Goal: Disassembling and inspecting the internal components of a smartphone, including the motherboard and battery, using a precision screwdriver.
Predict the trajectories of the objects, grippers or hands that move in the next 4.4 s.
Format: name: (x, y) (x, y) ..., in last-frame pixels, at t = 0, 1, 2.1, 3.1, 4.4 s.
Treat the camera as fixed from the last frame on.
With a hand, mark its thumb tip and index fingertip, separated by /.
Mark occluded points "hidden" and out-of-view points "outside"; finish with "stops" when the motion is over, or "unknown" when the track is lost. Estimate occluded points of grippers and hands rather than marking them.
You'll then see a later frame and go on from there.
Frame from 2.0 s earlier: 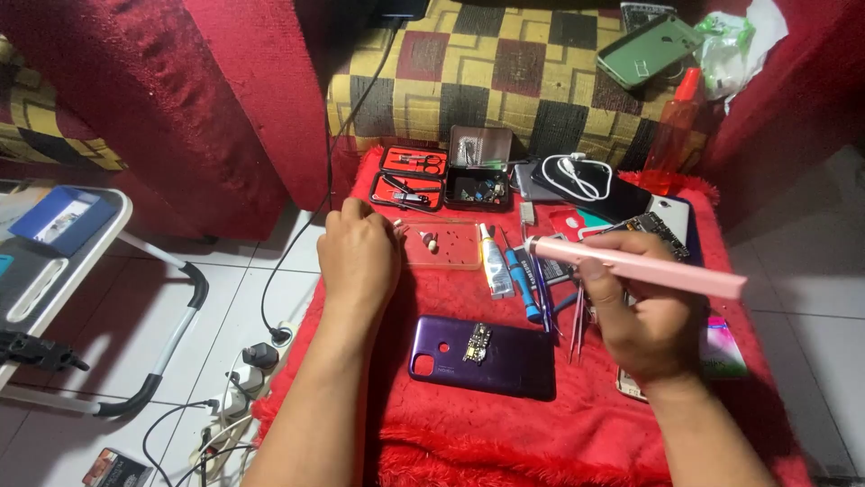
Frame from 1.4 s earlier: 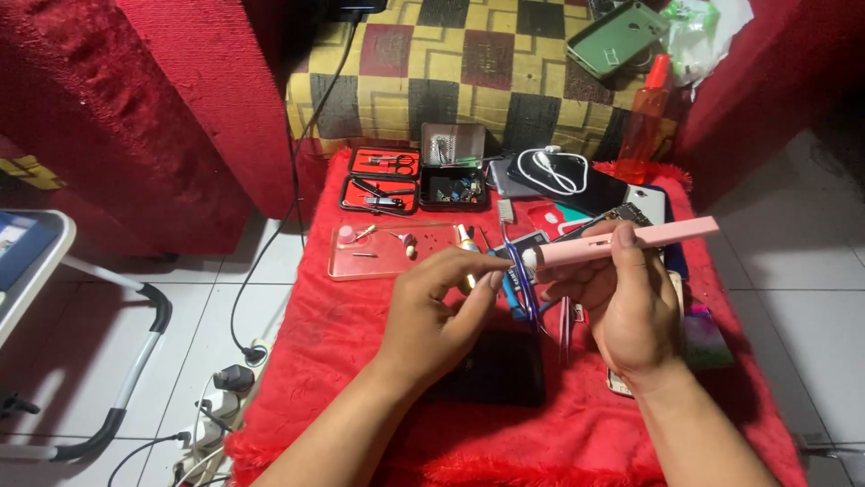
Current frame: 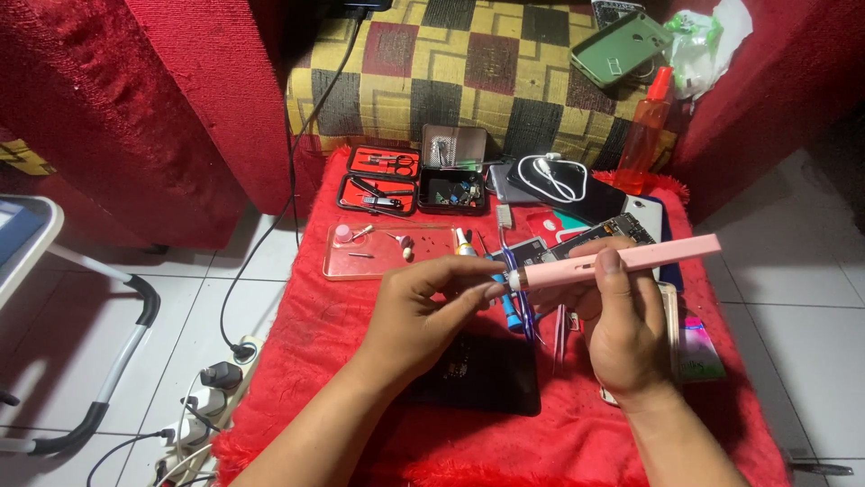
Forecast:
pink pen-shaped rotary tool: (616, 261) (608, 266) (582, 334) (569, 345) (571, 348)
small black circuit board: (457, 367) (457, 367) hidden (424, 363) (410, 346)
left hand: (496, 290)/(501, 267) (479, 271)/(482, 259) (432, 435)/(437, 366) (420, 438)/(434, 388) (459, 456)/(424, 369)
right hand: (610, 249)/(572, 250) (605, 258)/(566, 250) (543, 335)/(513, 304) (536, 354)/(500, 341) (531, 358)/(507, 340)

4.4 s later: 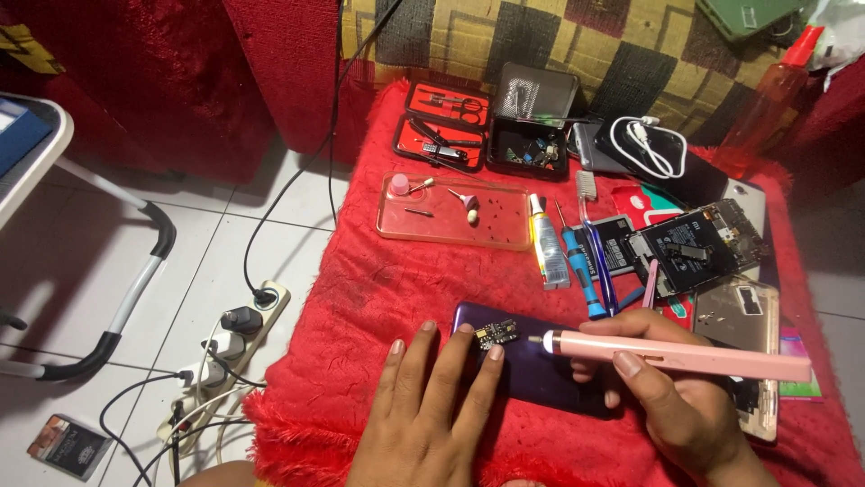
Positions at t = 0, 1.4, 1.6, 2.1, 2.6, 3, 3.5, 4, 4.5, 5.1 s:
pink pen-shaped rotary tool: (676, 356) (664, 358) (665, 357) (664, 355) (662, 357) (661, 356) (663, 358) (660, 358) (655, 358) (655, 369)
left hand: (532, 458)/(495, 355) (540, 469)/(492, 352) (543, 470)/(491, 349) (544, 472)/(492, 350) (538, 460)/(492, 349) (539, 465)/(494, 353) (493, 432)/(497, 358) (493, 431)/(496, 359) (543, 470)/(489, 353) (548, 468)/(495, 360)
right hand: (623, 359)/(589, 332) (637, 364)/(579, 334) (635, 361)/(580, 330) (635, 360)/(580, 333) (635, 364)/(580, 338) (633, 361)/(579, 333) (637, 365)/(582, 338) (633, 366)/(577, 340) stops

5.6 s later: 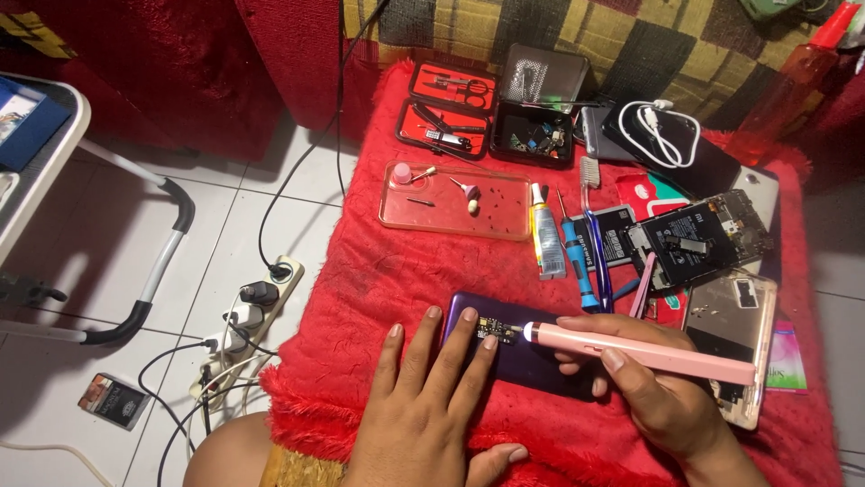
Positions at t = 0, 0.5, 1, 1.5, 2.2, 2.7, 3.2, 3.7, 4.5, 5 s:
left hand: (526, 445)/(488, 342) (527, 446)/(488, 341) (526, 448)/(487, 342) (526, 444)/(488, 338) (526, 444)/(488, 340) (525, 442)/(489, 341) (527, 442)/(488, 339) (525, 442)/(488, 341) (527, 442)/(487, 341) (529, 444)/(508, 352)

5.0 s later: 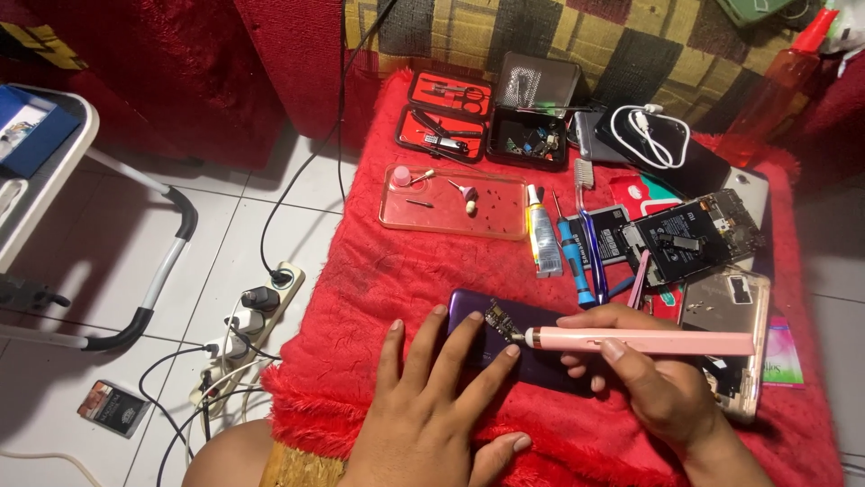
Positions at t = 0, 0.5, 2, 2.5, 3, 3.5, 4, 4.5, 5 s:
right hand: (607, 343)/(566, 324) (581, 339)/(557, 329) (591, 332)/(566, 320) (601, 334)/(574, 327) (597, 334)/(566, 320) (606, 339)/(562, 325) (600, 337)/(561, 322) stops

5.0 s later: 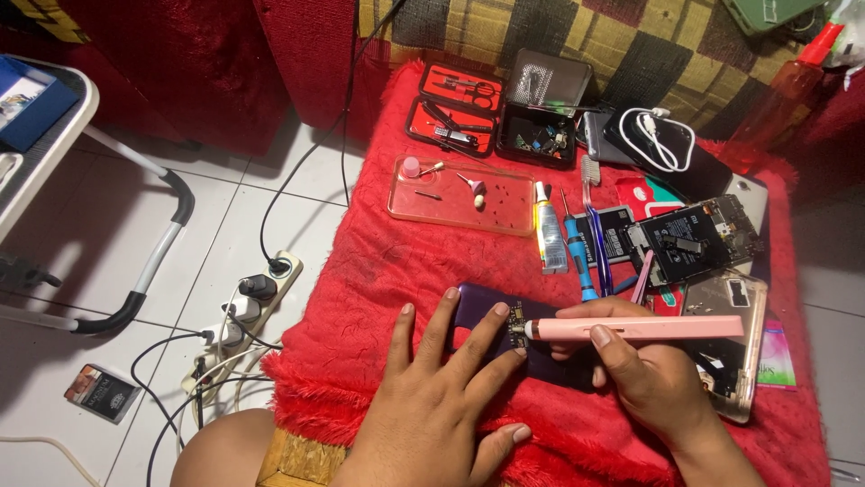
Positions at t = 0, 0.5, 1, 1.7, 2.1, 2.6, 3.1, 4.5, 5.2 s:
pink pen-shaped rotary tool: (635, 327) (636, 327) (637, 326) (645, 330) (648, 330) (644, 326) (641, 327) (664, 332) (659, 325)
small black circuit board: (516, 325) (517, 326) (517, 325) (518, 325) (517, 324) (518, 324) (518, 324) (536, 347) (513, 310)
left hand: (530, 432)/(514, 349) (528, 431)/(515, 349) (528, 430)/(514, 348) (530, 429)/(513, 349) (531, 428)/(515, 347) (532, 427)/(512, 346) (532, 428)/(514, 348) (546, 449)/(523, 363) (497, 365)/(511, 329)
right hand: (598, 331)/(565, 316) (598, 332)/(567, 317) (600, 329)/(568, 314) (624, 333)/(575, 317) (621, 334)/(577, 315) (619, 331)/(578, 313) (616, 329)/(574, 310) (606, 340)/(582, 311) (583, 327)/(572, 314)

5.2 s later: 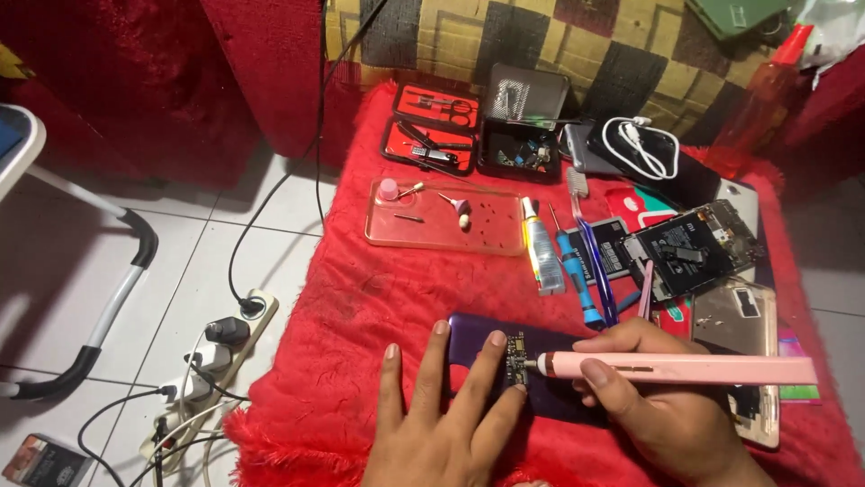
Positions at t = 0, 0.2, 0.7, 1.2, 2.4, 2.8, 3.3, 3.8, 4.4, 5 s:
pink pen-shaped rotary tool: (674, 368) (670, 370) (662, 373) (666, 365) (648, 367) (650, 367) (652, 365) (653, 363) (660, 357) (665, 364)
left hand: (503, 422)/(516, 381) (507, 429)/(519, 385) (548, 477)/(525, 386) (544, 474)/(527, 388) (553, 486)/(522, 388) stops
right hand: (593, 374)/(579, 358) (589, 376)/(579, 361) (581, 378)/(572, 366) (587, 369)/(577, 359) (573, 378)/(563, 357) (575, 375)/(564, 356) (581, 374)/(567, 360) (582, 371)/(567, 357) (587, 366)/(574, 352) (590, 374)/(579, 352)

